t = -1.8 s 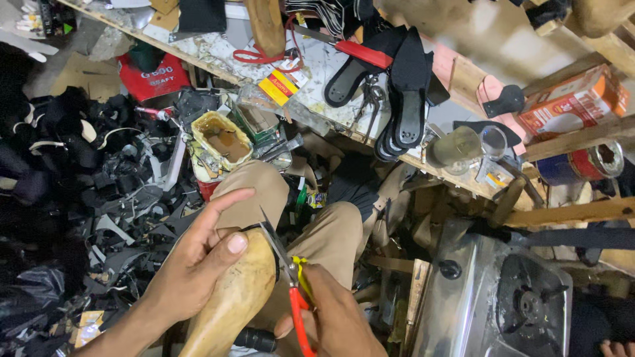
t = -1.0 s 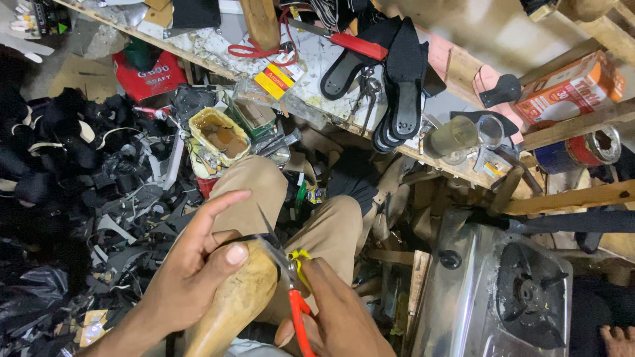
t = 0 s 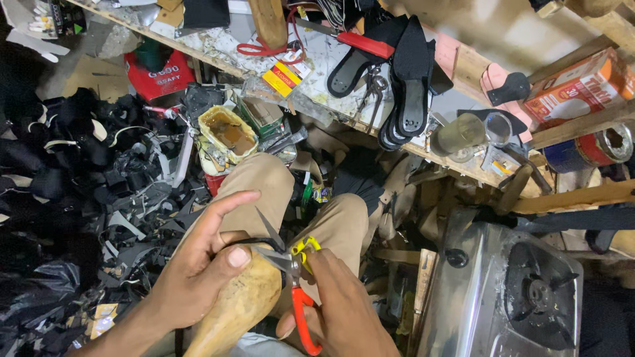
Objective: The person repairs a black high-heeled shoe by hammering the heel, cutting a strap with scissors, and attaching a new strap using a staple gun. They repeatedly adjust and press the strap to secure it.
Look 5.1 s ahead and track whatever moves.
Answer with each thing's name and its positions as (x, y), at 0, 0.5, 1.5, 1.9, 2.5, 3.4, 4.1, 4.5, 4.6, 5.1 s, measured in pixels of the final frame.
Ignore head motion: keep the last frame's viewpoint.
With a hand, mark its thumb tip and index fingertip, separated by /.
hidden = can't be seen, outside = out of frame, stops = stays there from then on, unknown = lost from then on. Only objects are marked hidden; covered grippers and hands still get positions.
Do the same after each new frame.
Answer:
scissors with red and yellow handles: (295, 270) (307, 258) (340, 272) (337, 282) (325, 270) (315, 257) (351, 163) (362, 63) stops
wooden shoe last with black sole: (238, 302) (228, 283) (248, 246) (246, 246) (236, 242) (226, 239) (234, 214) (232, 210) (231, 214) (282, 198)
left hand: (244, 250)/(255, 199) (260, 248)/(263, 176) (299, 263)/(321, 172) (281, 274)/(315, 195) (265, 261)/(263, 171) (273, 260)/(269, 164) (258, 202)/(249, 154) (219, 160)/(239, 173) (223, 167)/(235, 175) (231, 216)/(251, 176)
right hand: (297, 309)/(306, 252) (308, 291)/(322, 241) (346, 305)/(358, 273) (343, 316)/(358, 293) (333, 299)/(343, 270) (331, 286)/(334, 256) (348, 189)/(359, 178) (355, 80)/(376, 63) (326, 100)/(331, 87) (354, 178)/(346, 171)

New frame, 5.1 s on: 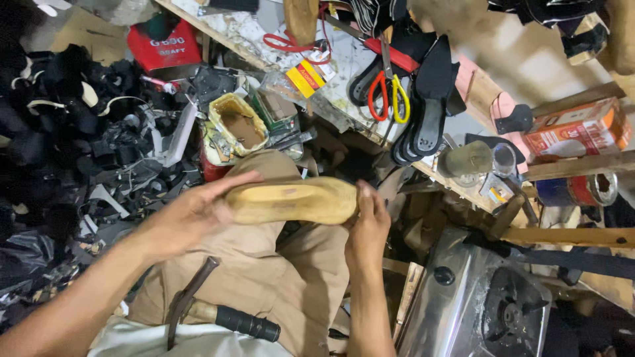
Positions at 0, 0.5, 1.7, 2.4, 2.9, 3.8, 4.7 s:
wooden shoe last with black sole: (291, 201) (298, 230) (292, 223) stops
black shoe upper with buckle strap: hidden hidden hidden hidden outside (451, 28) (310, 125)
left hand: (242, 218)/(263, 175) (263, 236)/(281, 189) (244, 43)/(263, 57) (234, 91)/(249, 92) (227, 105)/(240, 101) (255, 74)/(254, 43) (309, 119)/(320, 124)
right hand: (365, 190)/(356, 182) (328, 257)/(344, 238) (381, 44)/(383, 37) (393, 6)/outside (383, 12)/outside (502, 31)/(489, 27) (367, 186)/(347, 169)

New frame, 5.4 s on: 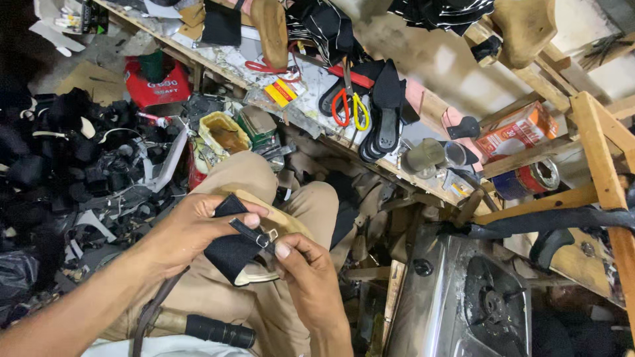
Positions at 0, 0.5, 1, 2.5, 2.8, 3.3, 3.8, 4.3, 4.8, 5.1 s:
wooden shoe last with black sole: (276, 220) (276, 220) (276, 220) (278, 220) (274, 217) (279, 229) (285, 229) (302, 249) (227, 265) (214, 261)
black shoe upper with buckle strap: (236, 243) (209, 242) (208, 239) (255, 192) (258, 194) (273, 203) (277, 202) (300, 198) (227, 184) (215, 180)
left hand: (249, 221)/(263, 215) (225, 207)/(240, 180) (227, 219)/(246, 187) (256, 204)/(267, 179) (259, 198)/(273, 183) (268, 209)/(287, 194) (267, 212)/(291, 192) (273, 207)/(291, 158) (234, 192)/(239, 162) (220, 188)/(228, 168)
right hand: (285, 247)/(279, 250) (268, 243)/(262, 240) (270, 235)/(263, 239) (273, 232)/(293, 219) (272, 234)/(289, 198) (284, 241)/(301, 215) (287, 245)/(305, 223) (315, 233)/(302, 215) (196, 243)/(186, 221) (215, 250)/(224, 207)

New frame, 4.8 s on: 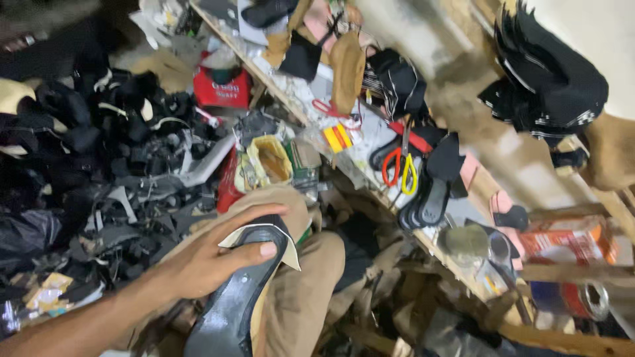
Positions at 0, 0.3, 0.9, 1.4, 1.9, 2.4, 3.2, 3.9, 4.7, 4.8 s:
wooden shoe last with black sole: (233, 297) (231, 275) (238, 277) (239, 282) (234, 301) (237, 302) (233, 300) (234, 300) (297, 274) (303, 274)
black shoe upper with buckle strap: (263, 230) (252, 220) (262, 221) (263, 230) (264, 243) (267, 244) (258, 246) (259, 245) (281, 250) (290, 255)
left hand: (269, 245)/(281, 209) (255, 232)/(268, 208) (259, 223)/(273, 204) (257, 239)/(270, 213) (239, 264)/(252, 228) (233, 269)/(253, 238) (239, 271)/(279, 230) (246, 268)/(278, 218) (268, 279)/(314, 225) (277, 284)/(319, 240)
right hand: (215, 289)/(211, 253) (232, 302)/(252, 249) (280, 242)/(279, 221) (283, 253)/(286, 233) (284, 263)/(282, 243) (283, 265)/(283, 244) (271, 274)/(279, 261) (234, 321)/(277, 273) (298, 325)/(313, 256) (301, 302)/(320, 254)

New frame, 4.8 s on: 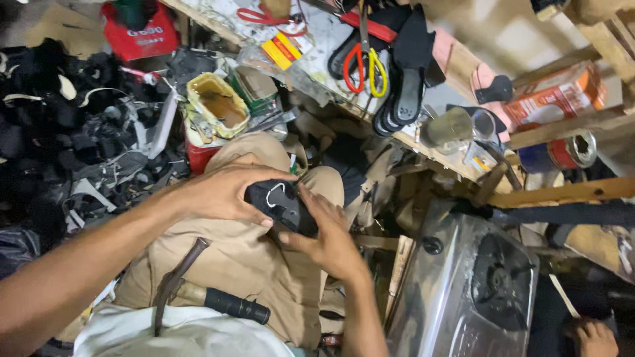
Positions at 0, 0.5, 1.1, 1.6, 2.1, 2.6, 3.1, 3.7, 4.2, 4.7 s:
wooden shoe last with black sole: (286, 209) (300, 213) (289, 206) (291, 202) (291, 198) (288, 201) (286, 209) (289, 215) (300, 220) (298, 215)
left hand: (263, 226)/(293, 172) (264, 221)/(291, 163) (264, 181)/(278, 157) (265, 181)/(274, 151) (273, 181)/(273, 149) (271, 193)/(283, 144) (269, 199)/(281, 147) (269, 202)/(284, 155) (271, 207)/(269, 147) (273, 219)/(289, 162)
right hand: (292, 235)/(299, 185) (273, 228)/(298, 188) (258, 212)/(289, 175) (263, 207)/(294, 172) (268, 206)/(298, 172) (266, 219)/(289, 164) (279, 187)/(276, 174) (286, 196)/(276, 187) (272, 186)/(283, 177) (244, 253)/(255, 246)

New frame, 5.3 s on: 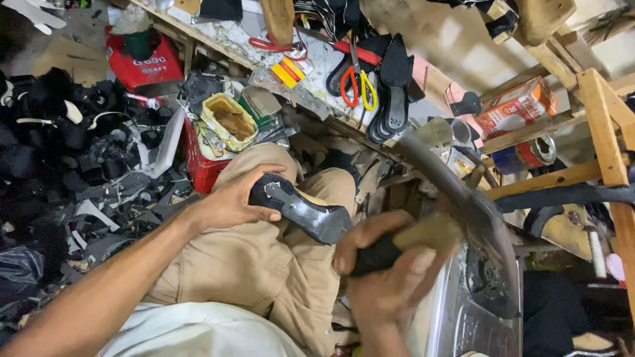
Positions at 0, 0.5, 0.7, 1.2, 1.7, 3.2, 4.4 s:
wooden shoe last with black sole: (300, 208) (305, 206) (298, 203) (299, 196) (305, 199) (314, 209) (255, 240)
black shoe upper with buckle strap: (268, 190) (269, 190) (269, 190) (272, 184) (272, 186) (280, 213) (228, 292)
hammer with black-wrapped handle: (402, 246) (315, 212) (353, 205) (314, 202) (318, 212) (268, 304) (268, 304)
left hand: (276, 221)/(283, 170) (278, 220)/(284, 173) (278, 220)/(283, 171) (280, 210)/(285, 162) (280, 215)/(285, 169) (280, 228)/(290, 181) (231, 200)/(268, 227)
right hand: (365, 240)/(340, 234) (308, 211)/(311, 210) (340, 205)/(337, 203) (301, 208)/(308, 196) (340, 206)/(336, 214) (293, 217)/(299, 205) (296, 191)/(300, 164)

